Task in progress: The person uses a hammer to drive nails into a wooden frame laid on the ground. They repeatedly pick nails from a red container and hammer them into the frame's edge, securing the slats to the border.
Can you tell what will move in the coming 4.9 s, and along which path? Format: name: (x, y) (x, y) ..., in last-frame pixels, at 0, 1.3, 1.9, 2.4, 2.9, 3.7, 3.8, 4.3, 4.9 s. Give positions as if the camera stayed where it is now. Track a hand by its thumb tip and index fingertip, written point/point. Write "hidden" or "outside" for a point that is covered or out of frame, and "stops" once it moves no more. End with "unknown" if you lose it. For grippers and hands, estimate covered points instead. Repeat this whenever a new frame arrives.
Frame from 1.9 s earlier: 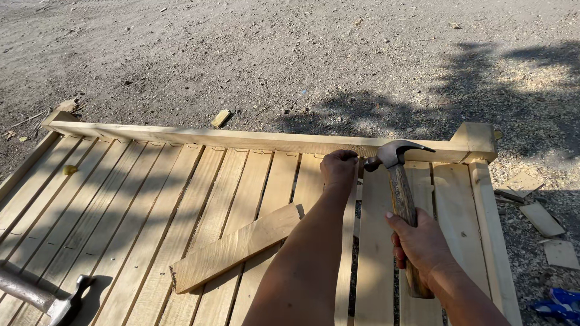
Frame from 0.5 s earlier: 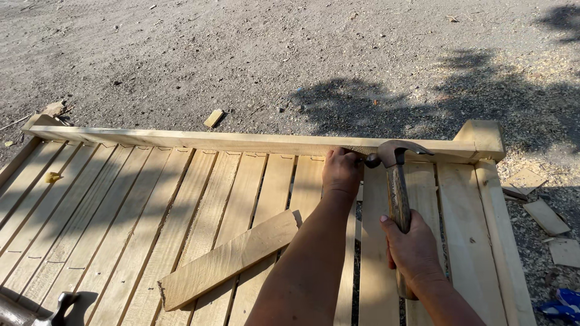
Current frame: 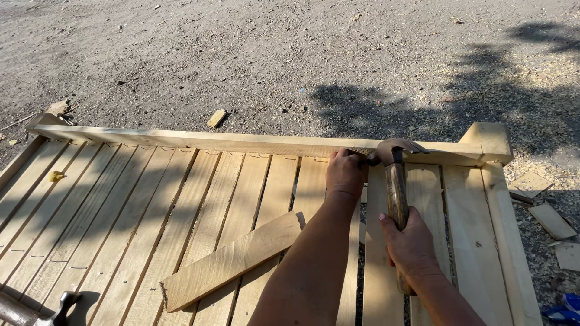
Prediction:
claw hammer with worn wooden handle: (396, 192) (398, 194) (386, 204) (387, 199) (413, 202) (398, 204) stops
left hand: (364, 163)/(364, 161) (367, 163)/(371, 161) (367, 161)/(365, 158) (356, 154)/(356, 149) (363, 165)/(366, 159) (367, 169)/(365, 166) (367, 169)/(363, 165) (350, 158)/(348, 154) (357, 160)/(356, 156)
right hand: (381, 211)/(390, 218) (380, 214)/(389, 225) (374, 226)/(387, 235) (373, 221)/(385, 228) (394, 216)/(395, 227) (380, 221)/(386, 233) (382, 221)/(388, 234) (377, 221)/(385, 231) (376, 219)/(384, 230)

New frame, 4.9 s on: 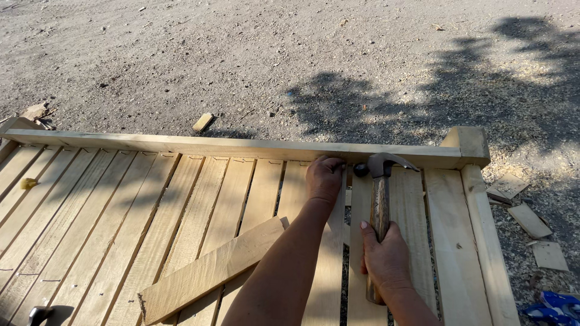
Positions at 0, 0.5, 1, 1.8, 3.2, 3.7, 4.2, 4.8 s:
left hand: (342, 163)/(342, 158) (349, 171)/(349, 169) (346, 165)/(344, 162) (346, 168)/(350, 166) (348, 172)/(349, 175) stops

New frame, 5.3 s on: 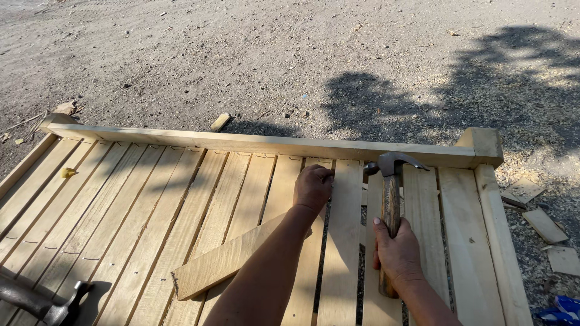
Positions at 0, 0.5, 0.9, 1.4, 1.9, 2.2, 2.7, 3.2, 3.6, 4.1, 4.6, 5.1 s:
claw hammer with worn wooden handle: (391, 201) (255, 212) (77, 312) outside outside outside outside outside outside outside (251, 217) (392, 194)
left hand: (331, 177)/(331, 175) (224, 191)/(229, 190) (78, 273)/(80, 276) outside outside outside outside outside outside (37, 322)/(44, 322) (221, 170)/(222, 170) (330, 149)/(331, 148)
right hand: (374, 218)/(380, 230) (248, 236)/(262, 241) outside outside outside outside outside outside outside outside (241, 239)/(260, 245) (376, 212)/(383, 223)

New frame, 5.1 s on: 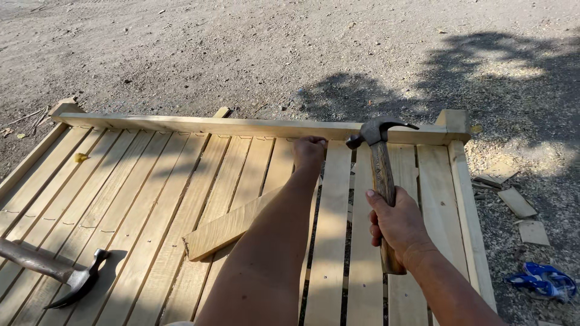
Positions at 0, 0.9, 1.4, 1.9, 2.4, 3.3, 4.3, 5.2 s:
claw hammer with worn wooden handle: (382, 174) (378, 189) (377, 190) (375, 191) (376, 190) (376, 192) (380, 178) (381, 176)
left hand: (326, 137)/(326, 137) (343, 147)/(341, 142) (346, 150)/(347, 148) (347, 148)/(348, 146) (346, 149)/(347, 147) (352, 152)/(353, 150) (352, 152)/(351, 153) (351, 164)/(344, 151)
right hand: (368, 191)/(374, 201) (365, 203)/(371, 212) (364, 206)/(368, 215) (362, 207)/(367, 216) (363, 206)/(368, 216) (363, 207)/(367, 218) (367, 196)/(373, 205) (367, 192)/(372, 201)

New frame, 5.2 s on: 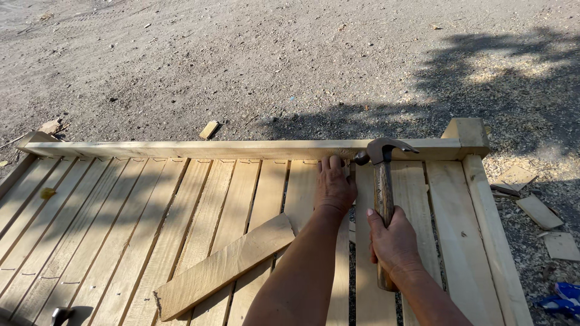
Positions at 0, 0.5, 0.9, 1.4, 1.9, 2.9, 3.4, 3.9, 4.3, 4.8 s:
claw hammer with worn wooden handle: (383, 191) (378, 190) (382, 190) (385, 193) (382, 195) (370, 188) (375, 182) (385, 179) (383, 179) (380, 182)
left hand: (350, 178)/(341, 163) (350, 178)/(336, 164) (351, 178)/(337, 163) (354, 175)/(338, 164) (355, 176)/(339, 167) (344, 189)/(343, 165) (346, 186)/(345, 169) stops
right hand: (368, 211)/(375, 220) (365, 210)/(375, 219) (368, 210)/(377, 220) (368, 213)/(378, 223) (368, 213)/(376, 223) (358, 204)/(371, 213) (364, 199)/(377, 210) (367, 199)/(384, 203) stops

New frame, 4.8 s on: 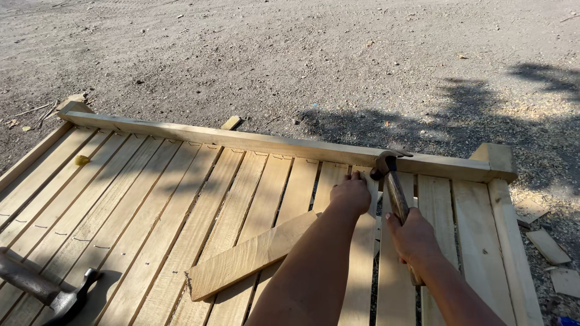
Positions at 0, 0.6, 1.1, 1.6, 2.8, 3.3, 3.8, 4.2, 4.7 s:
claw hammer with worn wooden handle: (398, 197) (401, 193) (404, 198) (405, 202) (374, 174) (369, 181) (364, 183) (370, 181) (364, 170)
left hand: (362, 192)/(362, 179) (357, 194)/(363, 177) (347, 205)/(314, 175) (348, 205)/(316, 175) (346, 216)/(317, 175) (348, 217)/(320, 176) stops
right hand: (385, 212)/(399, 222) (389, 214)/(402, 222) (390, 217)/(403, 228) (394, 215)/(402, 226) (369, 197)/(377, 205) (366, 196)/(376, 200) (363, 198)/(376, 204) (367, 195)/(380, 203) (366, 185)/(380, 193)

